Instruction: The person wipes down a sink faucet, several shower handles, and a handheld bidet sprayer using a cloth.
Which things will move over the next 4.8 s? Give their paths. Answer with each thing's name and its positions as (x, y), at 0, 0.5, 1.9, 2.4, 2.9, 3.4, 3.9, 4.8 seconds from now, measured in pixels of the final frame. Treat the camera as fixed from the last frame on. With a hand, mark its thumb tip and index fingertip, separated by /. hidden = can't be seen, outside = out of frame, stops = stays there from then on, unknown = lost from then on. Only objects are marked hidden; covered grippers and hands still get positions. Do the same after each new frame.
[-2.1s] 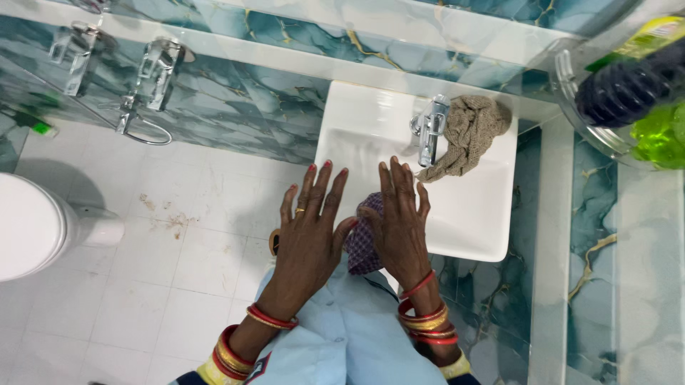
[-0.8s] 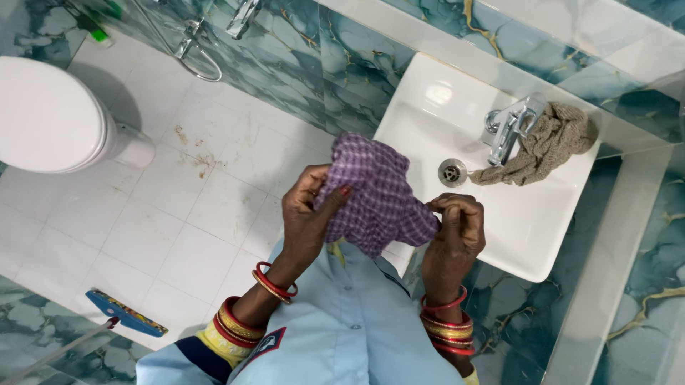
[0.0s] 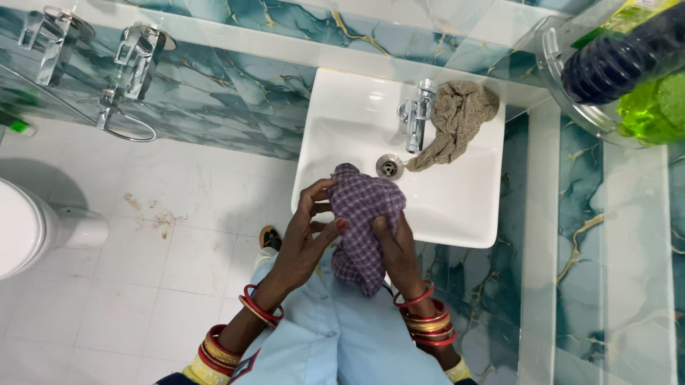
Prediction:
purple checked cloth: (364, 222) (440, 201) (410, 96) (404, 97) (410, 100) (407, 112) (410, 124) (412, 110)
left hand: (344, 221)/(334, 186) (388, 185)/(393, 173) (405, 140)/(399, 85) (413, 123)/(395, 84) (400, 121)/(401, 75) (414, 117)/(396, 76) (408, 122)/(400, 80) (411, 117)/(402, 86)
right hand: (379, 218)/(372, 198) (448, 189)/(459, 181) (426, 99)/(418, 73) (422, 104)/(407, 74) (429, 116)/(413, 85) (428, 121)/(411, 93) (418, 129)/(417, 108) (422, 104)/(423, 77)

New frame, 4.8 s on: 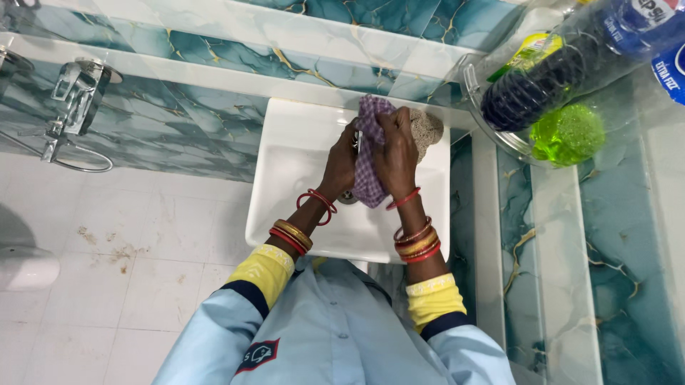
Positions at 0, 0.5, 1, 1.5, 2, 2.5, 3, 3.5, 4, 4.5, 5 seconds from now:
purple checked cloth: (370, 148) (369, 155) (374, 162) (371, 181) (369, 191) (363, 185) (365, 189) (365, 194) (362, 187) (399, 219) (440, 237)
chrome sink faucet lever: hidden hidden hidden (370, 138) (370, 138) (370, 138) (370, 138) (370, 138) (370, 138) (385, 133) (374, 134)
left hand: (369, 151)/(358, 121) (374, 155)/(361, 122) (368, 159)/(359, 117) (349, 137)/(360, 130) (345, 131)/(361, 132) (342, 131)/(358, 132) (343, 132)/(358, 131) (343, 132)/(358, 131) (344, 137)/(356, 134) (395, 154)/(386, 120) (378, 155)/(368, 121)
right hand: (380, 140)/(378, 116) (378, 155)/(376, 127) (379, 158)/(384, 142) (368, 164)/(377, 156) (362, 172)/(372, 166) (364, 169)/(369, 164) (365, 173)/(379, 154) (363, 164)/(376, 150) (376, 154)/(385, 138) (410, 206)/(405, 197) (476, 222)/(472, 210)

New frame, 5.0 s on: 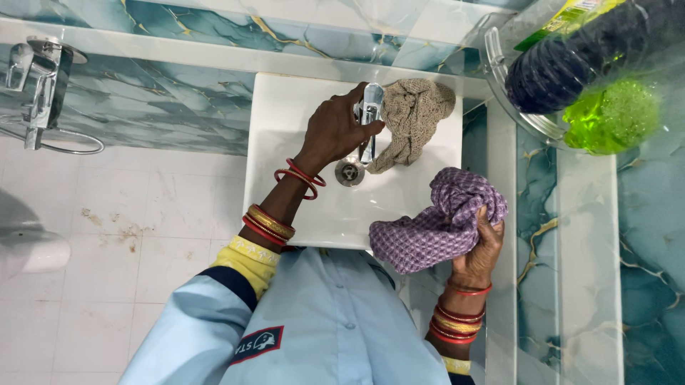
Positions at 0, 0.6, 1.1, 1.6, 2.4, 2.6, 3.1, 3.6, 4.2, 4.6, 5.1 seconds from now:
purple checked cloth: (441, 220) (421, 217) (420, 209) (424, 211) (398, 199) (322, 183) (356, 128) (359, 132) (359, 132) (358, 140) (356, 141)
chrome sink faucet lever: (371, 105) (371, 120) (385, 116) (384, 115) (375, 116) stops
left hand: (376, 129)/(365, 89) (372, 147)/(374, 97) (399, 143)/(369, 95) (408, 126)/(369, 91) (384, 217)/(367, 164) (317, 176)/(294, 145) (360, 125)/(359, 86) (360, 137)/(359, 96) (359, 135)/(358, 96) (358, 148)/(356, 113) (355, 147)/(354, 113)
right hand: (483, 206)/(479, 191) (451, 199)/(449, 186) (450, 189)/(448, 178) (453, 191)/(452, 180) (423, 178)/(410, 165) (366, 167)/(356, 162) (366, 105)/(363, 84) (384, 106)/(376, 86) (388, 109)/(375, 89) (401, 103)/(377, 87) (402, 101)/(374, 90)

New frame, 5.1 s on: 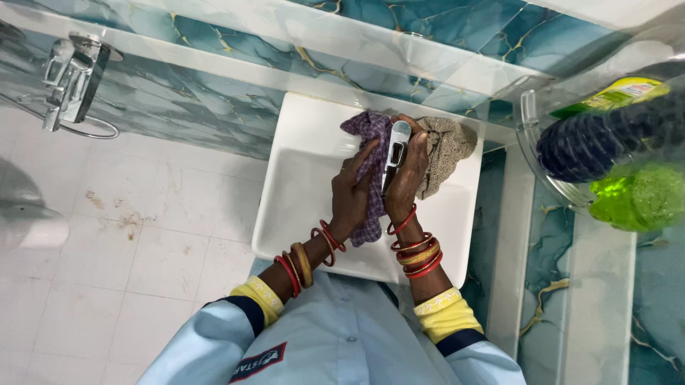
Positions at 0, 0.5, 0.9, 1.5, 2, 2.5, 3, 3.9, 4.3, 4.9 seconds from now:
purple checked cloth: (371, 166) (368, 158) (370, 151) (369, 153) (404, 124) (399, 142) (403, 132) (400, 136) (398, 151) (404, 139)
left hand: (369, 171)/(374, 139) (365, 153)/(372, 126) (379, 119)/(389, 101) (374, 131)/(386, 106) (400, 126)/(412, 102) (407, 129)/(408, 110) (410, 110)/(412, 95) (393, 130)/(410, 112) (388, 154)/(408, 133) (399, 131)/(418, 114)
right hand: (425, 139)/(398, 122) (425, 135)/(398, 120) (427, 134)/(400, 121) (432, 136)/(404, 120) (431, 138)/(407, 128) (432, 142)/(415, 125) (428, 135)/(405, 124) (431, 136)/(397, 128) (425, 149)/(394, 139) (442, 140)/(407, 121)

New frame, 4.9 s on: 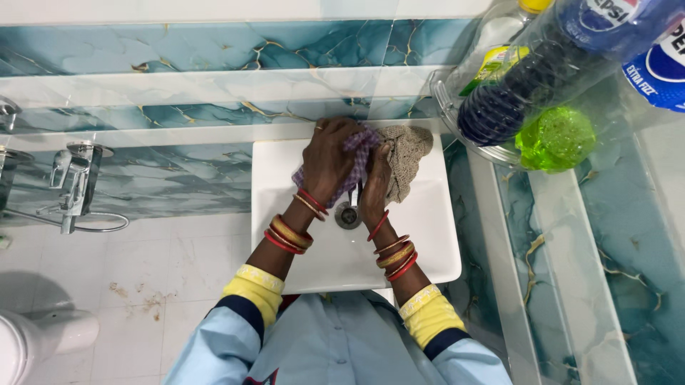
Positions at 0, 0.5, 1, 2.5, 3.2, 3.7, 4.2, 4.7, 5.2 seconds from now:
purple checked cloth: (355, 158) (356, 165) (360, 165) (344, 179) (353, 228) (329, 205) (348, 212) (342, 235) (219, 232)
left hand: (350, 154)/(359, 134) (349, 159)/(358, 138) (348, 173)/(361, 151) (344, 186)/(343, 168) (332, 224)/(341, 209) (264, 254)/(267, 244) (283, 250)/(282, 242) (255, 245)/(264, 240) (102, 258)/(106, 247)
right hand: (387, 149)/(361, 142) (385, 151)/(360, 145) (389, 151)/(364, 149) (385, 146)/(370, 148) (370, 208)/(390, 190) (351, 165)/(350, 148) (365, 172)/(361, 168) (362, 209)/(349, 197) (227, 203)/(221, 185)

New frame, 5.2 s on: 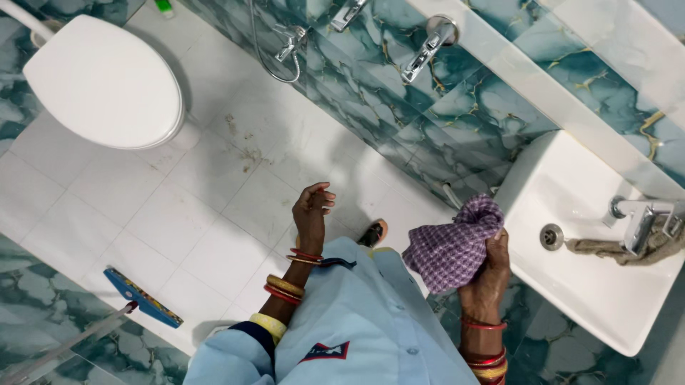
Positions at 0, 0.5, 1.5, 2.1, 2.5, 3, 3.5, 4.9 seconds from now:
purple checked cloth: (453, 248) (291, 207) (333, 124) (331, 56) (378, 63) (392, 87) (387, 92) (379, 95)
left hand: (323, 191)/(328, 184) (296, 202)/(303, 191) (326, 97)/(311, 121) (329, 87)/(345, 41) (398, 44)/(404, 33) (398, 70)/(400, 60) (392, 68)/(396, 66) (384, 72)/(385, 86)
right hand: (490, 236)/(487, 216) (303, 212)/(297, 200) (372, 122)/(369, 118) (391, 31)/(386, 28) (427, 60)/(434, 57) (423, 95)/(422, 94) (416, 93)/(418, 89) (423, 94)/(424, 90)

